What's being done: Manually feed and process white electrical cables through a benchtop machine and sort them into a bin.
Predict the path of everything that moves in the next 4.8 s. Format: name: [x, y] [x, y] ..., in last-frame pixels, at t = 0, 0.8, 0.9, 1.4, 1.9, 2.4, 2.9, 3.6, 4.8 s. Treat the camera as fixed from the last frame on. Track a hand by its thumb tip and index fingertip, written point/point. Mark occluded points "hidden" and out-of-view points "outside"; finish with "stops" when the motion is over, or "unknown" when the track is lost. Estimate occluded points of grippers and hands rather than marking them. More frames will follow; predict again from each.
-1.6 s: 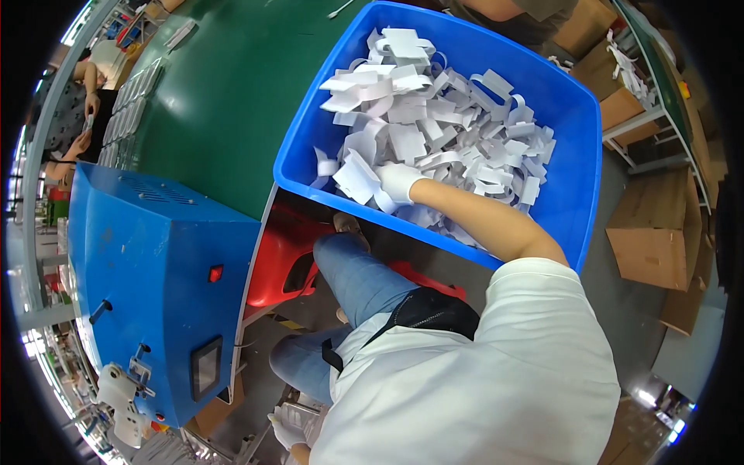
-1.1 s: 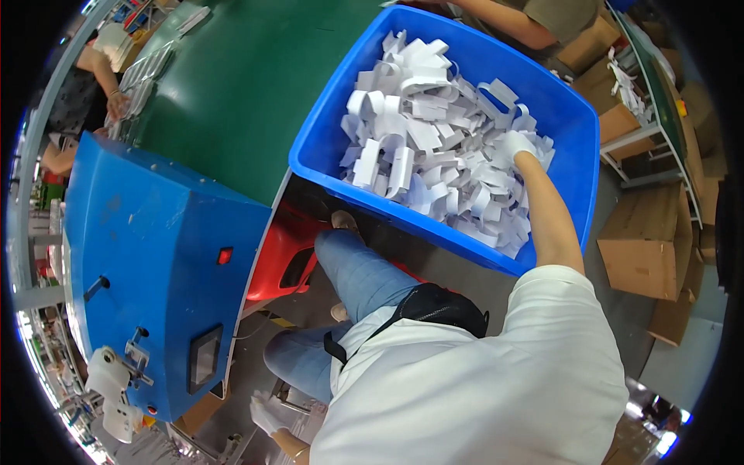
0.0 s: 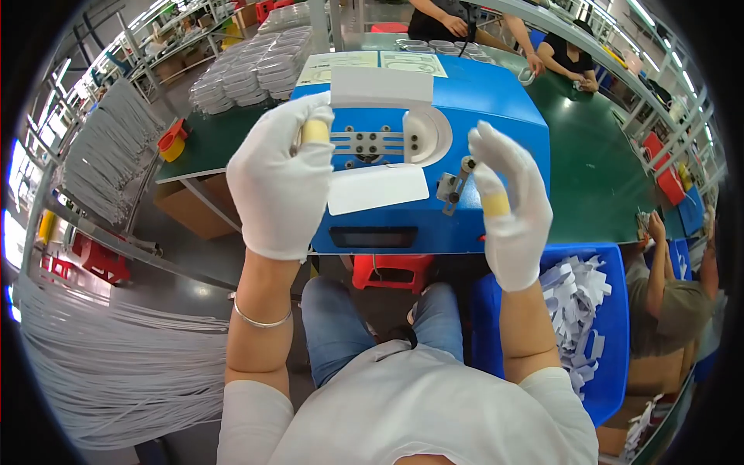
white cardboard cable sleeve: [378, 186] [370, 171] [374, 167] [366, 174] stops
white electrical cable: hidden hidden hidden hidden [87, 312] [328, 267] [346, 259] [457, 231] [564, 250]
left hand: [321, 120]/[319, 109] [354, 181]/[367, 186] [358, 183]/[369, 186] [90, 302]/[85, 311] [83, 307]/[83, 311] [423, 331]/[423, 323] [159, 275]/[176, 272] [281, 194]/[305, 205] [349, 294]/[324, 231]
right hand: [473, 171]/[485, 132] [396, 96]/[399, 88] [403, 97]/[407, 84] [456, 232]/[449, 153] [430, 249]/[397, 207] [238, 272]/[240, 229] [540, 236]/[512, 240] [514, 243]/[508, 247] [564, 135]/[560, 142]

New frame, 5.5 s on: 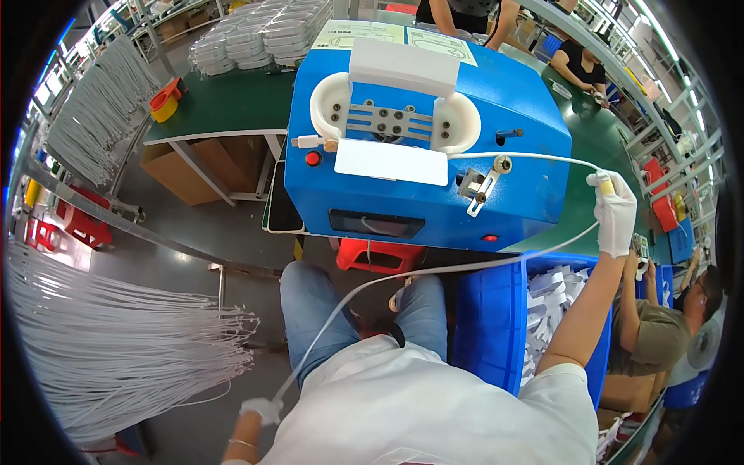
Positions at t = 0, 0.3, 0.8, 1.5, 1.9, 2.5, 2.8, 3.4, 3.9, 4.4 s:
white cardboard cable sleeve: [391, 162] [391, 162] [391, 162] [391, 162] [391, 162] [391, 162] [391, 162] [395, 123] [392, 127] [390, 135]
white electrical cable: [511, 259] [501, 291] [561, 189] [505, 167] [438, 147] [459, 145] [477, 143] [459, 150] [462, 148] [448, 146]
left hand: [272, 399]/[267, 409] [275, 359]/[266, 356] [359, 349]/[341, 356] [412, 337]/[411, 332] [407, 337]/[412, 328] [432, 25]/[455, 37] [379, 40]/[405, 44] [357, 77]/[364, 61] [365, 68]/[370, 32] [375, 88]/[372, 64]
right hand: [604, 170]/[594, 175] [600, 182]/[592, 193] [587, 207]/[586, 222] [548, 196]/[548, 223] [562, 206]/[552, 224] [505, 53]/[504, 47] [450, 27]/[441, 1] [443, 94]/[433, 78] [414, 62]/[403, 63] [426, 77]/[412, 68]

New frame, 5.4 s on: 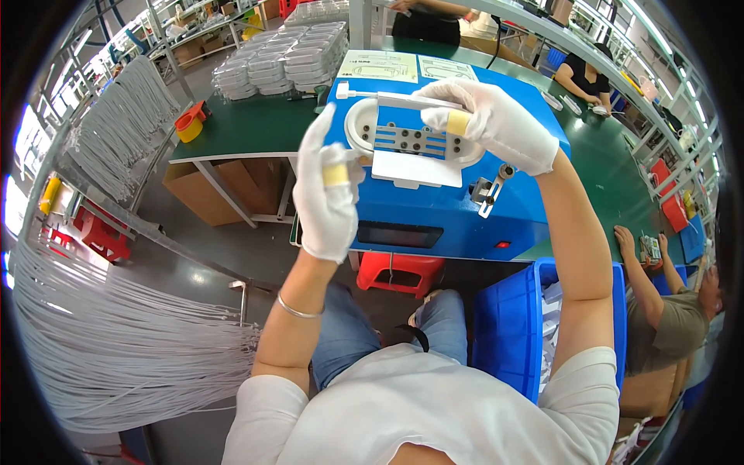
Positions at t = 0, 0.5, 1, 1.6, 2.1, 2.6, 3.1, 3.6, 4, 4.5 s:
white cardboard cable sleeve: [416, 151] [507, 127] [614, 213] [614, 213] [614, 213] hidden hidden hidden hidden hidden
white electrical cable: [465, 159] [556, 154] [610, 220] [610, 220] [610, 220] hidden hidden hidden hidden hidden
white cardboard cable sleeve: hidden hidden hidden [532, 231] [411, 154] [415, 159] [432, 158] [416, 168] stops
white electrical cable: hidden hidden hidden hidden hidden hidden hidden [76, 279] [79, 250] [398, 233]
left hand: [342, 153]/[334, 119] [460, 287]/[420, 139] [365, 260]/[346, 214] [516, 259]/[512, 187] [349, 103]/[350, 88] [363, 167]/[368, 174] [324, 183]/[322, 176] [84, 268]/[80, 274] [109, 256]/[118, 238] [419, 290]/[404, 260]
right hand: [427, 120]/[419, 108] [542, 107]/[526, 93] [553, 287]/[550, 279] [565, 225]/[555, 214] [470, 124]/[476, 91] [469, 104]/[468, 83] [481, 102]/[481, 77] [499, 150]/[486, 101] [470, 179]/[452, 139] [438, 244]/[426, 258]

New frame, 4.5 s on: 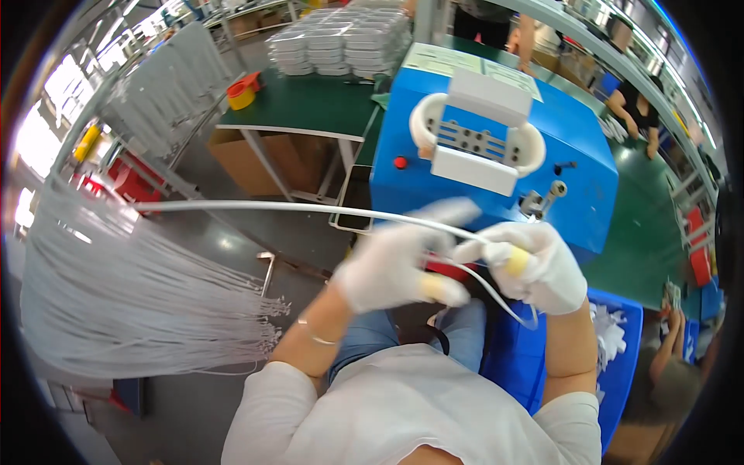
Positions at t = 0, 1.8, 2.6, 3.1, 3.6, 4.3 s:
white electrical cable: [448, 229] [573, 322] [577, 315] [608, 218] [568, 193] [515, 169]
left hand: [453, 290]/[444, 258] [415, 135]/[403, 140] [427, 212]/[430, 165] [473, 344]/[487, 327] [496, 359]/[514, 334] [493, 333]/[510, 315]
right hand: [486, 247]/[470, 259] [638, 230]/[631, 234] [632, 218]/[627, 228] [628, 237]/[623, 251] [595, 223]/[590, 236] [592, 213]/[583, 227]

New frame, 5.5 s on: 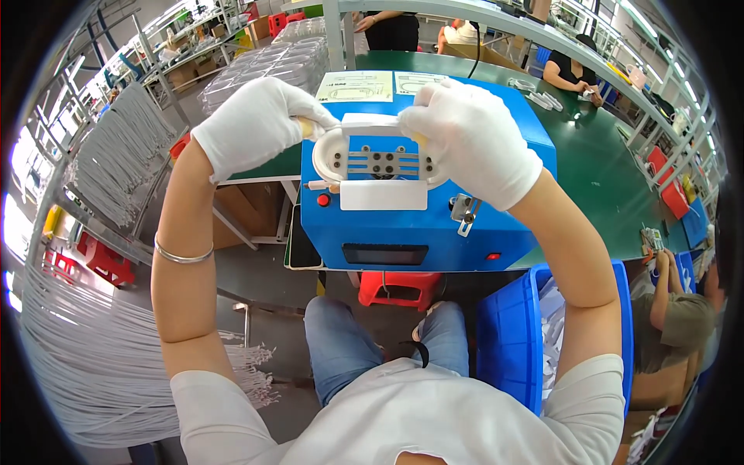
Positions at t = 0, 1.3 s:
left hand: [310, 131]/[326, 126] [359, 130]/[366, 106]
right hand: [429, 137]/[419, 127] [406, 121]/[396, 115]

